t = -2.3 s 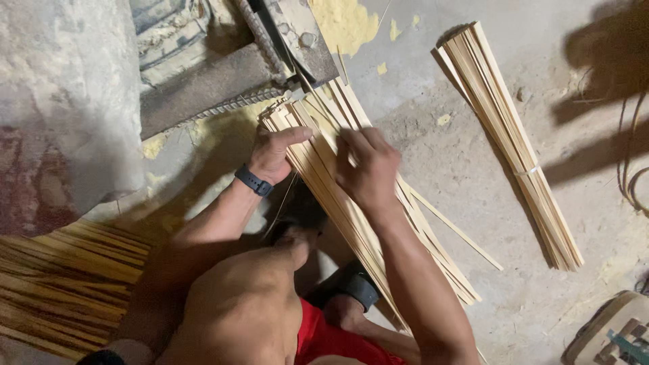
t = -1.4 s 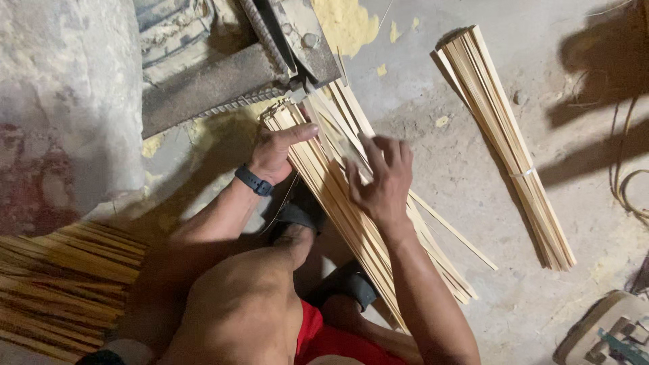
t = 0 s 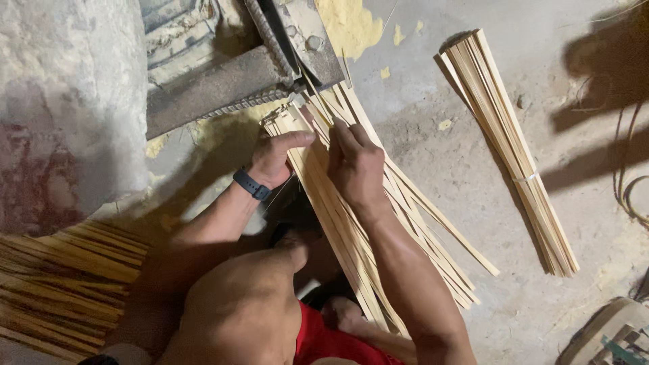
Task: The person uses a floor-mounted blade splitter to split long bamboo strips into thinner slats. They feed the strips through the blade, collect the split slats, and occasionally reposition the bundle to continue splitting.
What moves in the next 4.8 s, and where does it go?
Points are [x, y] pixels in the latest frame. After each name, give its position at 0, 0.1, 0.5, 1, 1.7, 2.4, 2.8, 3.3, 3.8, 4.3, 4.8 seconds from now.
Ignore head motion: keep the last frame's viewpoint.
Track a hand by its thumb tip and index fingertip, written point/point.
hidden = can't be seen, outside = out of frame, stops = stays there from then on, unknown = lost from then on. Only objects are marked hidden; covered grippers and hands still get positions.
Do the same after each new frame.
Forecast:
left hand: [310, 136]/[312, 127] [307, 134]/[312, 128] [317, 135]/[314, 118] [313, 134]/[313, 123] [316, 132]/[320, 120] [313, 130]/[317, 124] [301, 136]/[305, 114] [316, 131]/[316, 123] [308, 131]/[316, 123] [314, 134]/[315, 125] [313, 132]/[316, 128]
right hand: [336, 135]/[333, 123] [327, 128]/[328, 123] [363, 156]/[361, 136] [343, 144]/[340, 134] [352, 156]/[349, 146] [360, 172]/[367, 149] [326, 122]/[327, 126] [345, 178]/[345, 162] [328, 124]/[324, 112] [350, 145]/[348, 137] [359, 145]/[354, 135]

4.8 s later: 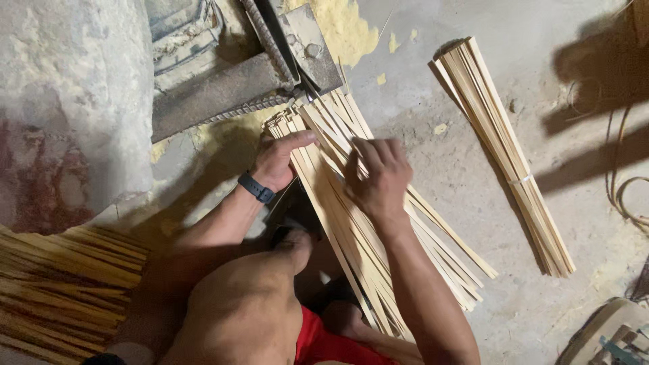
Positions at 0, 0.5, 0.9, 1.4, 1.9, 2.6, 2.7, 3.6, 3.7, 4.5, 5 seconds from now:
untied bundle of bamboo strips: [338, 214] [336, 214] [337, 214] [342, 227] [339, 240] [389, 248] [368, 219] [334, 197] [335, 196] [336, 198] [337, 201]
left hand: [311, 136]/[314, 133] [308, 143]/[309, 128] [316, 131]/[320, 127] [313, 145]/[317, 138] [295, 157]/[292, 144] [397, 197]/[393, 155] [364, 163]/[364, 130] [311, 123]/[316, 119] [310, 121]/[316, 114] [309, 130]/[312, 126] [317, 131]/[316, 126]
right hand: [357, 148]/[351, 137] [340, 172]/[336, 164] [340, 146]/[341, 147] [337, 149]/[337, 142] [364, 170]/[385, 142] [358, 246]/[387, 195] [356, 211]/[376, 183] [340, 129]/[347, 128] [330, 120]/[335, 119] [338, 131]/[334, 122] [356, 164]/[359, 148]

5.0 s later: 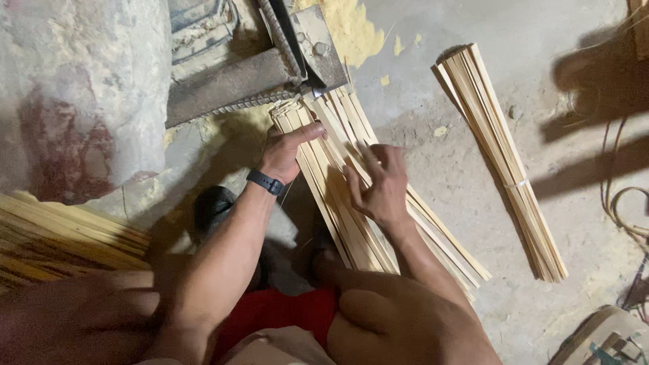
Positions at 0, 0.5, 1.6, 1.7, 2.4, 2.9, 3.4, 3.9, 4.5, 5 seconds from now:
left hand: [320, 130]/[319, 125] [308, 129]/[314, 121] [312, 139]/[313, 130] [309, 138]/[313, 129] [320, 132]/[322, 123] [317, 133]/[315, 123] [312, 139]/[317, 121] [319, 137]/[322, 120] [319, 132]/[320, 128] [314, 128]/[326, 122]
right hand: [357, 164]/[359, 147] [329, 114]/[327, 109] [340, 124]/[339, 130] [331, 112]/[331, 122] [346, 151]/[341, 141] [349, 138]/[350, 127] [332, 119]/[334, 131] [358, 165]/[359, 149] [350, 158]/[345, 154] [337, 125]/[338, 126]

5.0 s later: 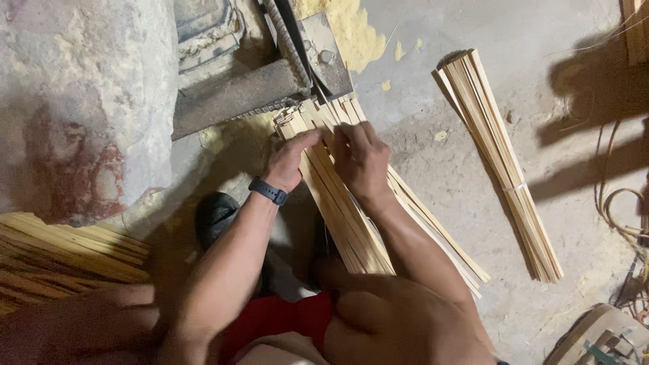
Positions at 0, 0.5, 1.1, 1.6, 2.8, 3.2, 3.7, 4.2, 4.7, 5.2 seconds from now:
left hand: [314, 134]/[325, 127] [327, 138]/[327, 134] [319, 135]/[319, 125] [316, 141]/[319, 125] [325, 133]/[330, 128] [317, 136]/[319, 133] [326, 146]/[328, 129] [328, 145]/[331, 139] [323, 139]/[324, 134] [326, 139]/[328, 127]
right hand: [339, 131]/[340, 133] [358, 168]/[359, 158] [350, 146]/[350, 140] [337, 131]/[336, 132] [348, 171]/[352, 166] [329, 126]/[332, 127] [352, 144]/[350, 145] [361, 166]/[364, 151] [325, 126]/[336, 129] [353, 155]/[351, 149]

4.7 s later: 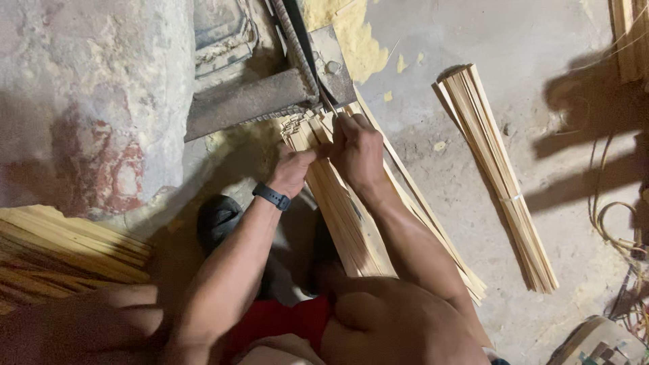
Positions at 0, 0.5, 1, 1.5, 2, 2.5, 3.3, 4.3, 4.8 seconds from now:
right hand: [329, 134]/[340, 137] [354, 163]/[353, 156] [360, 167]/[360, 158] [339, 141]/[342, 144] [355, 181]/[349, 172] [357, 153]/[355, 153] [362, 178]/[360, 167] [367, 166]/[363, 149] [340, 135]/[338, 137]

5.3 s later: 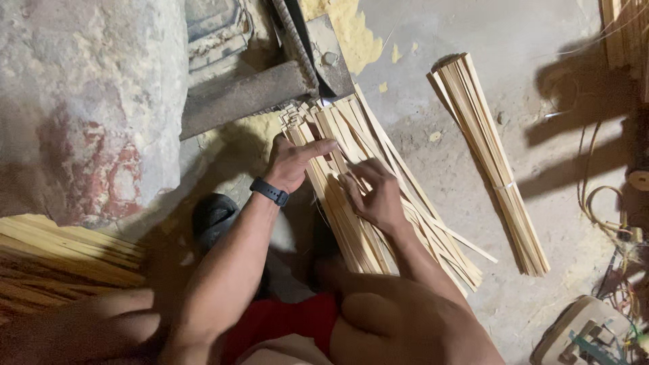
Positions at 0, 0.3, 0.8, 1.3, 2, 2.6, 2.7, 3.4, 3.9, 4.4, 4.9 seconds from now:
left hand: [328, 148]/[326, 137] [321, 142]/[323, 136] [331, 135]/[331, 134] [327, 142]/[317, 133] [315, 151]/[322, 129] [326, 145]/[325, 140] [327, 143]/[327, 139] [321, 131]/[300, 124] [322, 137]/[331, 128] [315, 137]/[306, 135] [326, 137]/[328, 131]
right hand: [352, 175]/[353, 162] [342, 132]/[340, 132] [354, 171]/[356, 161] [350, 140]/[346, 138] [339, 131]/[334, 133] [348, 172]/[345, 169] [347, 172]/[345, 170] [335, 118]/[334, 119] [351, 143]/[349, 145] [333, 128]/[332, 129] [354, 163]/[350, 152]

